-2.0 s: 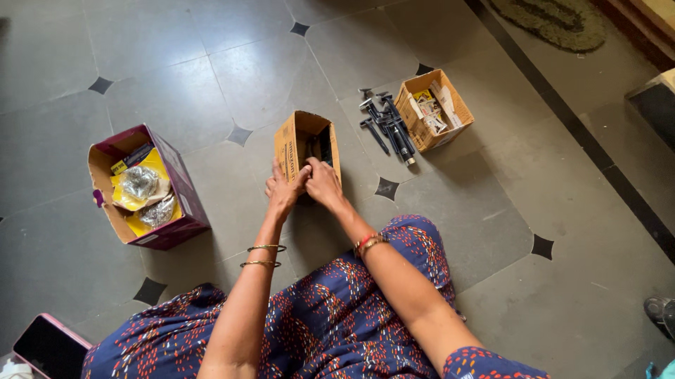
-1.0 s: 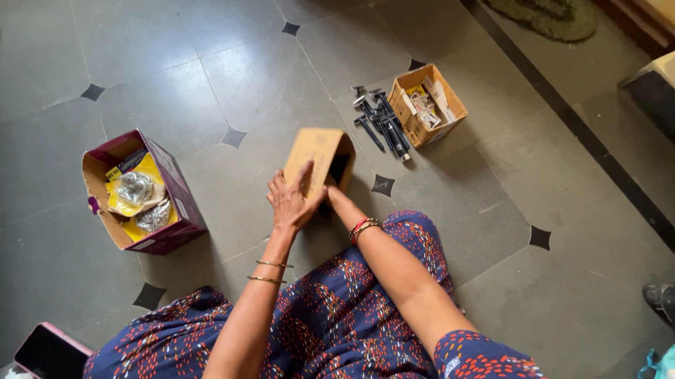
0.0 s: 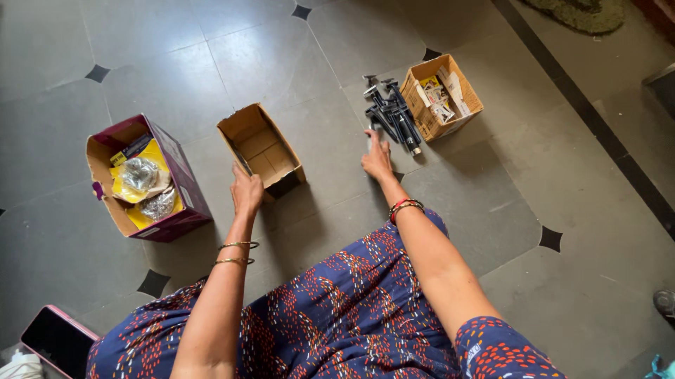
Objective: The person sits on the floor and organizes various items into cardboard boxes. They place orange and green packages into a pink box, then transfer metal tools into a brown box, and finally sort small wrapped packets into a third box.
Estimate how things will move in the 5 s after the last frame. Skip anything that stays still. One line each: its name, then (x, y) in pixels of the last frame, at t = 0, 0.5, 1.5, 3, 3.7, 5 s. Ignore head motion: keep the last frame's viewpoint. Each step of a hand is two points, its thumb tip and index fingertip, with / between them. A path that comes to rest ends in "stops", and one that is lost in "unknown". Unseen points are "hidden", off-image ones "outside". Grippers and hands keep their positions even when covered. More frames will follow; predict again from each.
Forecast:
grey electric trimmer: (371, 137) (362, 138) (319, 141) (244, 140) hidden hidden
black trimmer with pale tip: (409, 137) (402, 142) (388, 153) (370, 178) (370, 178) (257, 122)
left hand: (251, 178)/(232, 163) (286, 147)/(284, 111) (340, 148)/(330, 135) (247, 162)/(232, 141) (248, 167)/(244, 159) (263, 140)/(260, 127)
right hand: (368, 159)/(369, 131) (383, 108)/(397, 88) (333, 128)/(339, 110) (246, 156)/(249, 146) (242, 160)/(240, 151) (265, 135)/(267, 122)

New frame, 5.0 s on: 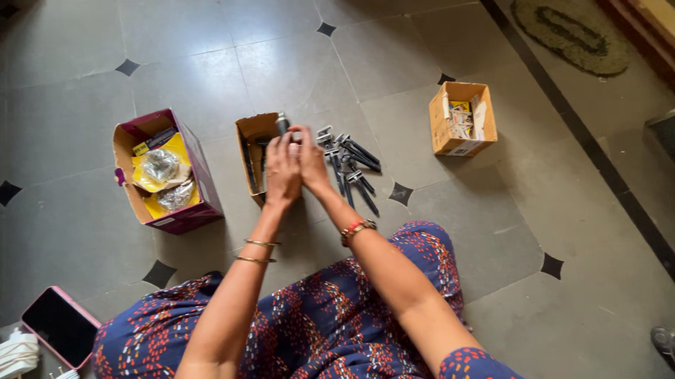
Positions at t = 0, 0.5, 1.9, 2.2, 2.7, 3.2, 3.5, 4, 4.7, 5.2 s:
black trimmer with pale tip: (285, 128) (259, 142) (263, 165) stops
black safety razor: (349, 192) (349, 192) (357, 184) (323, 136) (277, 148) (286, 167) stops
black safety razor: (336, 171) (336, 171) (336, 171) (336, 171) (336, 171) (331, 168) (328, 167) (297, 129) (293, 147) (290, 159)
left hand: (291, 146)/(289, 134) (268, 149)/(265, 142) (363, 186)/(358, 183) (325, 166)/(322, 152) (283, 165)/(280, 154) (323, 166)/(321, 156) (343, 175)/(329, 168) (309, 158)/(301, 144) (301, 156)/(288, 140) (349, 163)/(333, 154)
right hand: (293, 141)/(295, 130) (266, 146)/(264, 137) (366, 181)/(357, 177) (325, 161)/(325, 144) (285, 158)/(281, 145) (319, 157)/(322, 148) (336, 177)/(335, 169) (305, 154)/(305, 138) (303, 152)/(304, 140) (330, 167)/(336, 158)

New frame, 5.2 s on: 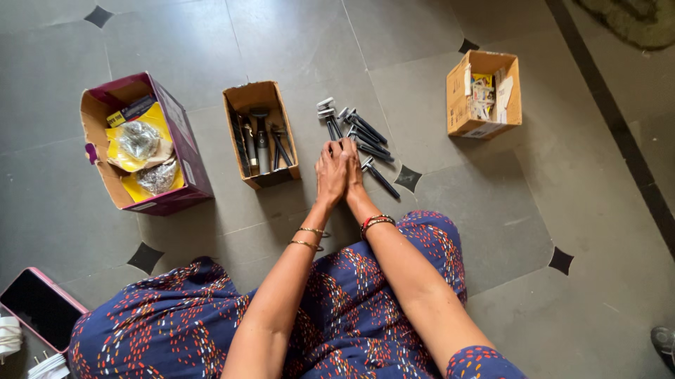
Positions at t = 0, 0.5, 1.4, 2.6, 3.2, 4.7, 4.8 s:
black safety razor: (330, 126) (301, 106) (282, 146) hidden hidden hidden hidden
black safety razor: (336, 123) (336, 123) (322, 123) hidden hidden hidden hidden
left hand: (345, 154)/(328, 142) (329, 154)/(302, 132) (341, 152)/(330, 130) (298, 146)/(270, 117) (374, 173)/(368, 160) (331, 160)/(309, 134) (349, 167)/(333, 142)
right hand: (325, 157)/(331, 147) (301, 152)/(308, 131) (312, 147)/(320, 129) (258, 153)/(265, 134) (347, 172)/(364, 161) (306, 145)/(316, 125) (326, 149)/(340, 133)

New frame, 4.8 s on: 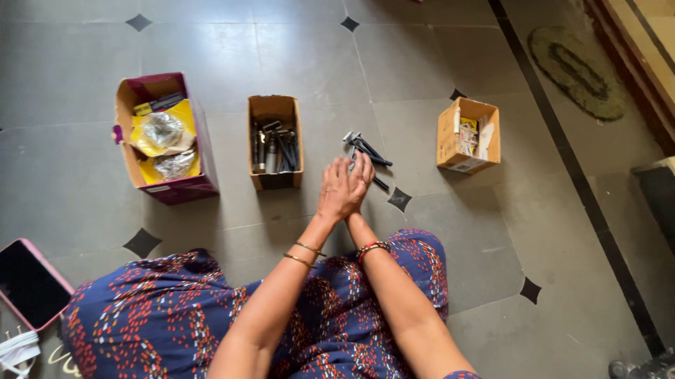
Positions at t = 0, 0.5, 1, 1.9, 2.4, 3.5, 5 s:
black safety razor: (378, 181) (354, 174) (292, 117) hidden hidden hidden hidden
black safety razor: (376, 159) (376, 159) (376, 159) (376, 159) (358, 163) hidden hidden
black safety razor: (363, 148) (363, 148) (363, 148) (363, 148) (363, 148) (363, 148) (274, 121)
left hand: (363, 183)/(350, 158) (370, 192)/(353, 173) (313, 154)/(290, 128) (370, 174)/(356, 156) (371, 182)/(352, 163) (328, 165)/(309, 136) (302, 149)/(276, 125)
right hand: (341, 164)/(357, 151) (346, 177)/(352, 167) (281, 145)/(285, 127) (351, 159)/(364, 145) (346, 170)/(353, 160) (303, 147)/(313, 125) (276, 133)/(285, 114)

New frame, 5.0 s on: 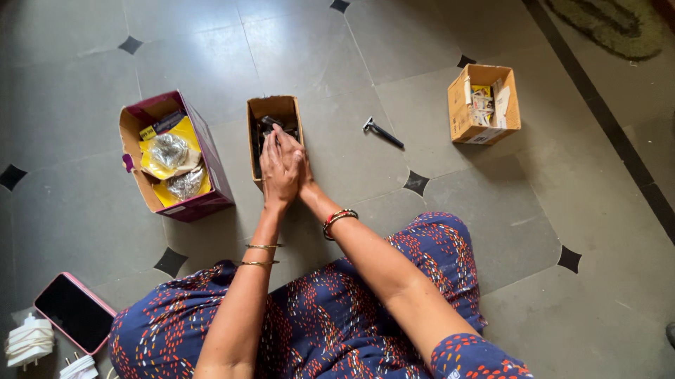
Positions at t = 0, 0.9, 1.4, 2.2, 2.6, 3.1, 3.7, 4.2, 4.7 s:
narrow brown cardboard box: (274, 135) (274, 135) (274, 135) (261, 135) (229, 139) (235, 152) stops
taped square cardboard box: (483, 104) (483, 104) (483, 104) (483, 104) (483, 104) (483, 104) (446, 108) (400, 133) (433, 126)
black safety razor: (384, 134) (384, 134) (345, 143) hidden hidden hidden hidden hidden hidden
bunch of small wrapped packets: (482, 106) (482, 106) (482, 106) (482, 106) (482, 106) (482, 106) (440, 113) (421, 130) (408, 142)
left hand: (300, 153)/(272, 132) (386, 159)/(369, 145) (364, 175)/(344, 152) (291, 151)/(262, 133) (266, 152)/(245, 133) (328, 150)/(309, 130) (382, 159)/(370, 146) (405, 161)/(374, 139) (456, 178)/(440, 134)
right hand: (272, 141)/(278, 120) (368, 148)/(382, 127) (335, 162)/(346, 141) (267, 146)/(275, 124) (242, 151)/(249, 125) (318, 133)/(325, 109) (422, 134)/(432, 124) (433, 159)/(425, 159) (453, 158)/(443, 146)

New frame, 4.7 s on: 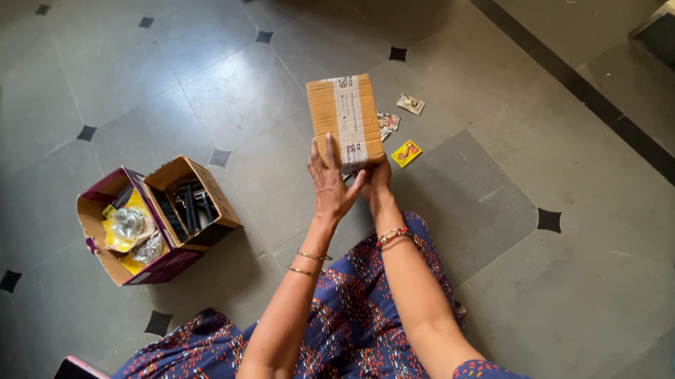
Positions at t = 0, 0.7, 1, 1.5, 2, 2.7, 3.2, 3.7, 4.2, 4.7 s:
taped square cardboard box: (345, 122) (266, 151) (248, 164) (234, 165) stops
small white wrapped packet: hidden (325, 182) (325, 182) (325, 182) (307, 181) (216, 168) (227, 174) stops
small white wrapped packet: hidden (318, 150) (318, 150) (318, 150) (318, 150) (318, 150) (318, 150) (310, 149) (296, 155) (228, 156)
left hand: (363, 172)/(325, 135) (247, 206)/(230, 181) (233, 214)/(228, 188) (238, 217)/(222, 193) (296, 204)/(289, 185) (199, 179)/(177, 163) (211, 178)/(206, 173) (283, 184)/(278, 171) (279, 188)/(264, 164) (207, 172)/(201, 166)
right hand: (378, 147)/(364, 138) (254, 190)/(257, 173) (239, 208)/(231, 198) (262, 189)/(247, 177) (299, 191)/(297, 187) (210, 173)/(203, 158) (216, 173)/(215, 170) (287, 160)/(280, 146) (280, 165)/(275, 158) (208, 166)/(206, 162)

